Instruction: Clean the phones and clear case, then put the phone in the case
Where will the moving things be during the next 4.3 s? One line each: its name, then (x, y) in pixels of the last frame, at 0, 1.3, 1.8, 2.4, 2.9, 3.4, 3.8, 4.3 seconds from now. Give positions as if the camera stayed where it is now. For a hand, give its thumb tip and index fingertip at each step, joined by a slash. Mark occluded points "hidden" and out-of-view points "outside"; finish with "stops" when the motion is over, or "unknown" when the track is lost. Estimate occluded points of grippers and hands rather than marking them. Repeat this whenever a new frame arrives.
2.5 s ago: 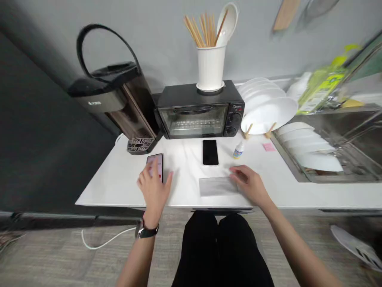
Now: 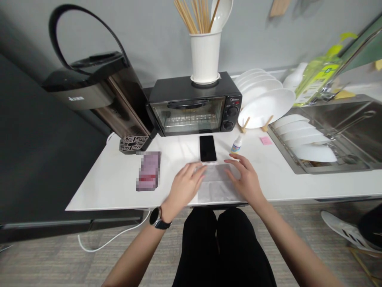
small white spray bottle: (237, 144) (226, 146) (217, 147) (228, 147) (218, 159) (219, 169) stops
left hand: (203, 176)/(208, 167) (220, 145)/(222, 138) (210, 134)/(203, 148) (203, 135)/(198, 147) stops
right hand: (226, 170)/(223, 162) (220, 146)/(216, 146) (212, 147)/(213, 146) (226, 136)/(216, 135) (213, 166)/(205, 156) (214, 174)/(206, 171) (214, 170)/(211, 173) (212, 170)/(205, 166)

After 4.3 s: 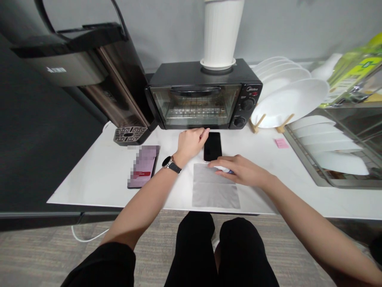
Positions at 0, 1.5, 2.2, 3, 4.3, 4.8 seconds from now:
small white spray bottle: (224, 170) (222, 146) (242, 133) (249, 133) stops
black-screen smartphone: (213, 147) (213, 147) (213, 147) (211, 148) (221, 150) (223, 151)
clear phone case: (213, 147) (213, 147) (213, 147) (211, 149) (221, 151) (223, 152)
left hand: (208, 130)/(202, 141) (219, 141)/(211, 140) (215, 136)/(214, 139) (212, 145)/(202, 137) (217, 161)/(226, 136) (219, 163)/(229, 139)
right hand: (218, 173)/(208, 168) (215, 149)/(210, 131) (233, 137)/(240, 117) (221, 150)/(218, 150) (232, 134)/(220, 136) (239, 131)/(221, 140)

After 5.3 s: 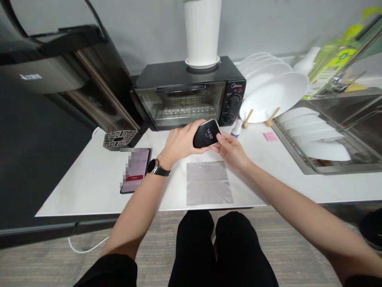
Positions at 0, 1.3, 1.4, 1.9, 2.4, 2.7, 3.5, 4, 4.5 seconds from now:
gray cleaning cloth: (209, 183) (209, 183) (209, 183) (209, 183) (209, 183) (209, 183) (211, 184) (228, 170) (216, 176)
black-screen smartphone: (204, 136) (210, 134) (209, 132) (194, 136) (206, 143) (203, 146) stops
clear phone case: (205, 136) (210, 135) (210, 135) (212, 152) (211, 157) (210, 149) (181, 175) (203, 181) (207, 180)
left hand: (209, 147)/(206, 122) (217, 147)/(212, 117) (217, 145)/(208, 115) (201, 144)/(199, 124) (210, 152)/(213, 137) (214, 155)/(215, 137) (180, 188)/(174, 161) (201, 198)/(191, 162) (204, 193)/(199, 160)
right hand: (218, 134)/(211, 137) (226, 125)/(220, 136) (226, 127)/(218, 136) (224, 129)/(215, 136) (216, 136)/(212, 135) (213, 138)/(209, 135) (220, 181)/(219, 173) (222, 170)/(219, 169) (207, 175)/(204, 176)

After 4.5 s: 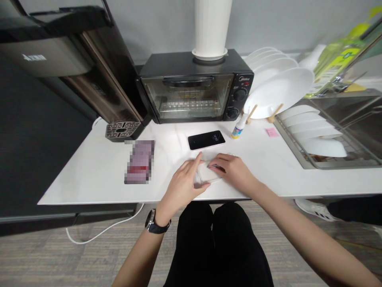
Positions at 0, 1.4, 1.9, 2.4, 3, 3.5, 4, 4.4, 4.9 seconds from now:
gray cleaning cloth: (218, 168) (199, 180) (219, 169) (231, 165) (223, 165) (233, 164) (234, 170) (220, 182) (204, 186)
clear phone case: (212, 171) (218, 170) (213, 173) (215, 171) (215, 172) (216, 171) (217, 172) (217, 173) (220, 174)
right hand: (210, 167)/(207, 168) (201, 179)/(198, 181) (215, 166)/(210, 168) (226, 162)/(221, 164) (219, 162)/(214, 165) (229, 161)/(225, 164) (231, 165)/(228, 168) (215, 183)/(213, 188) (208, 183)/(206, 189)

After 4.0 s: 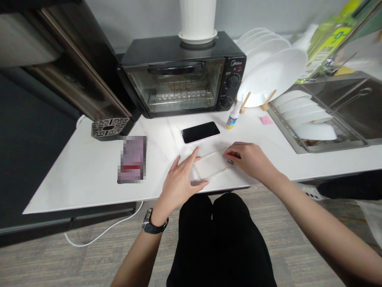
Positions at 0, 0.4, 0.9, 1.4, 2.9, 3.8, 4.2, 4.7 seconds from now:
gray cleaning cloth: (230, 161) (218, 175) (202, 179) (200, 174) (207, 165) (229, 160) (231, 167) (235, 163)
right hand: (227, 156)/(224, 160) (212, 175)/(211, 181) (205, 177)/(204, 183) (203, 174)/(202, 179) (207, 163)/(203, 166) (224, 156)/(220, 158) (226, 164)/(222, 168) (229, 163)/(225, 167)

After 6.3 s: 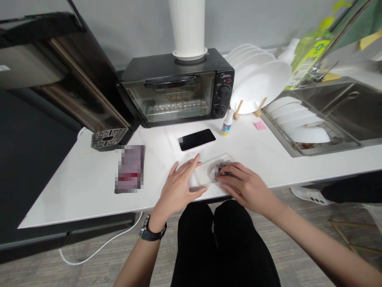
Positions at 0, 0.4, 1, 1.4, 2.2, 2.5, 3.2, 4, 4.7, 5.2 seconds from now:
gray cleaning cloth: (219, 171) (202, 171) (206, 173) (210, 165) (228, 160) (204, 173) (215, 167) (208, 166) (203, 170) (203, 169)
right hand: (222, 187)/(215, 181) (197, 215)/(194, 179) (204, 210)/(201, 182) (201, 188)/(204, 168) (224, 177)/(222, 168) (206, 201)/(202, 184) (215, 192)/(212, 177) (190, 198)/(201, 169) (193, 206)/(195, 183) (196, 203)/(196, 181)

